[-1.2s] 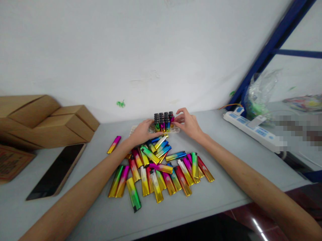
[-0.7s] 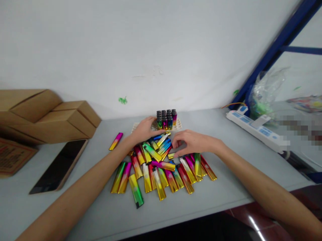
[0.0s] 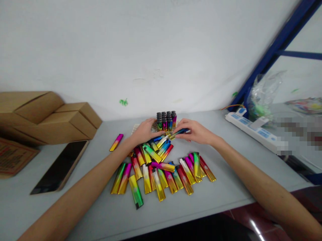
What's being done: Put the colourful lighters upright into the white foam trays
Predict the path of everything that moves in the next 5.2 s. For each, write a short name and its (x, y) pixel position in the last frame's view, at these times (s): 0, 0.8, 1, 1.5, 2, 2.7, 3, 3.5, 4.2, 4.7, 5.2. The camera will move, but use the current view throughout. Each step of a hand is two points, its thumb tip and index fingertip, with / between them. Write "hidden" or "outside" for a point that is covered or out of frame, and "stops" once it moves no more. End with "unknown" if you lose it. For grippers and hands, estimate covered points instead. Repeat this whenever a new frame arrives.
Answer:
blue and gold lighter: (179, 133) (178, 133) (183, 129) (184, 126) (187, 127) (183, 121) (179, 121) (175, 123) stops
green and gold lighter: (196, 165) (196, 165) (196, 165) (196, 165) (196, 165) (196, 165) (196, 165) (196, 165) (196, 165) (198, 162) (183, 130)
right hand: (176, 138)/(174, 134) (176, 133)/(174, 132) (177, 126)/(174, 131) (176, 124)/(182, 133) (178, 127)/(184, 133) (181, 121)/(178, 119) (178, 123)/(179, 118) (176, 124)/(176, 119) (185, 130)/(190, 132) (191, 158)/(202, 164) (180, 133)/(181, 128)

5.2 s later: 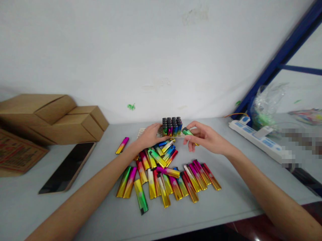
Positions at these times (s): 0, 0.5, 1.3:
right hand: (186, 139)/(187, 134) (185, 128)/(191, 142) (185, 131)/(190, 143)

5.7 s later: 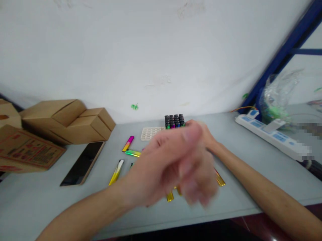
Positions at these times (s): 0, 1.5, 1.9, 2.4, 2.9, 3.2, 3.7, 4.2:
white foam tray: (161, 131) (161, 131) (161, 131) (161, 131) (166, 132) (167, 131) stops
red and gold lighter: (218, 177) (215, 152) (204, 143) (199, 132) (196, 131) (195, 132) (200, 130) (205, 128)
left hand: (179, 108)/(164, 154) (156, 104)/(148, 119) (163, 109)/(157, 126) (150, 101)/(148, 116) (167, 133)/(162, 117) (171, 135)/(167, 123) stops
right hand: (183, 131)/(185, 128) (206, 153)/(208, 150) (201, 141)/(203, 139) (195, 131)/(192, 129) (193, 122)/(188, 134) (190, 124)/(190, 138) (188, 129)/(196, 140) (188, 128)/(196, 139)

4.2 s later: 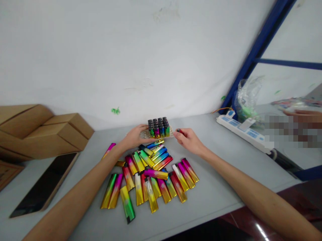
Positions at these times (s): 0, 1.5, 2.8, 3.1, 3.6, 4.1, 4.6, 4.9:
red and gold lighter: (180, 133) (170, 122) stops
magenta and gold lighter: (190, 170) (190, 170) (191, 170) (187, 162) (177, 126) (176, 131) (178, 135) (178, 134)
right hand: (172, 132)/(181, 141) (168, 125)/(168, 120) (187, 164)/(193, 167) (184, 160)/(189, 162) (175, 120)/(172, 127) (169, 131)/(172, 134) (170, 135)/(178, 141) (170, 133)/(179, 140)

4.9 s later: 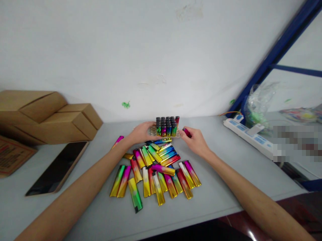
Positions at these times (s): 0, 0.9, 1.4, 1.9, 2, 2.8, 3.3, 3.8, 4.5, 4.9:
magenta and gold lighter: (188, 133) (179, 121) stops
magenta and gold lighter: (192, 173) (192, 173) (192, 173) (192, 173) (192, 173) (191, 147) (184, 134) (183, 135) (185, 126) (185, 122)
right hand: (179, 131)/(187, 139) (178, 122)/(177, 117) (178, 124)/(181, 118) (180, 136)/(185, 135) (183, 149)/(190, 148) (186, 145)/(188, 146) (181, 123)/(184, 137) (180, 129)/(185, 138) (186, 119)/(179, 125) (184, 122)/(182, 118)

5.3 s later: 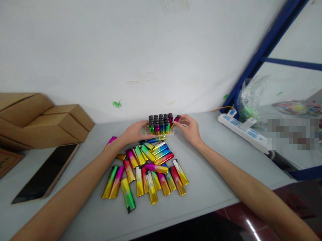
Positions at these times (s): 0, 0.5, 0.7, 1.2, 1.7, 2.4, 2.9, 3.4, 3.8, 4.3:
blue and gold lighter: (157, 139) (157, 139) (157, 139) (157, 140) (162, 139) (162, 135) (168, 133) (178, 133) (179, 126) (176, 124)
right hand: (173, 122)/(176, 120) (171, 125)/(173, 121) (172, 127)/(174, 122) (163, 141)/(157, 141) (166, 141)/(161, 139) (164, 138)/(160, 130) (165, 133)/(163, 136) (170, 133)/(175, 139) (172, 126)/(175, 129) (175, 123)/(175, 119)

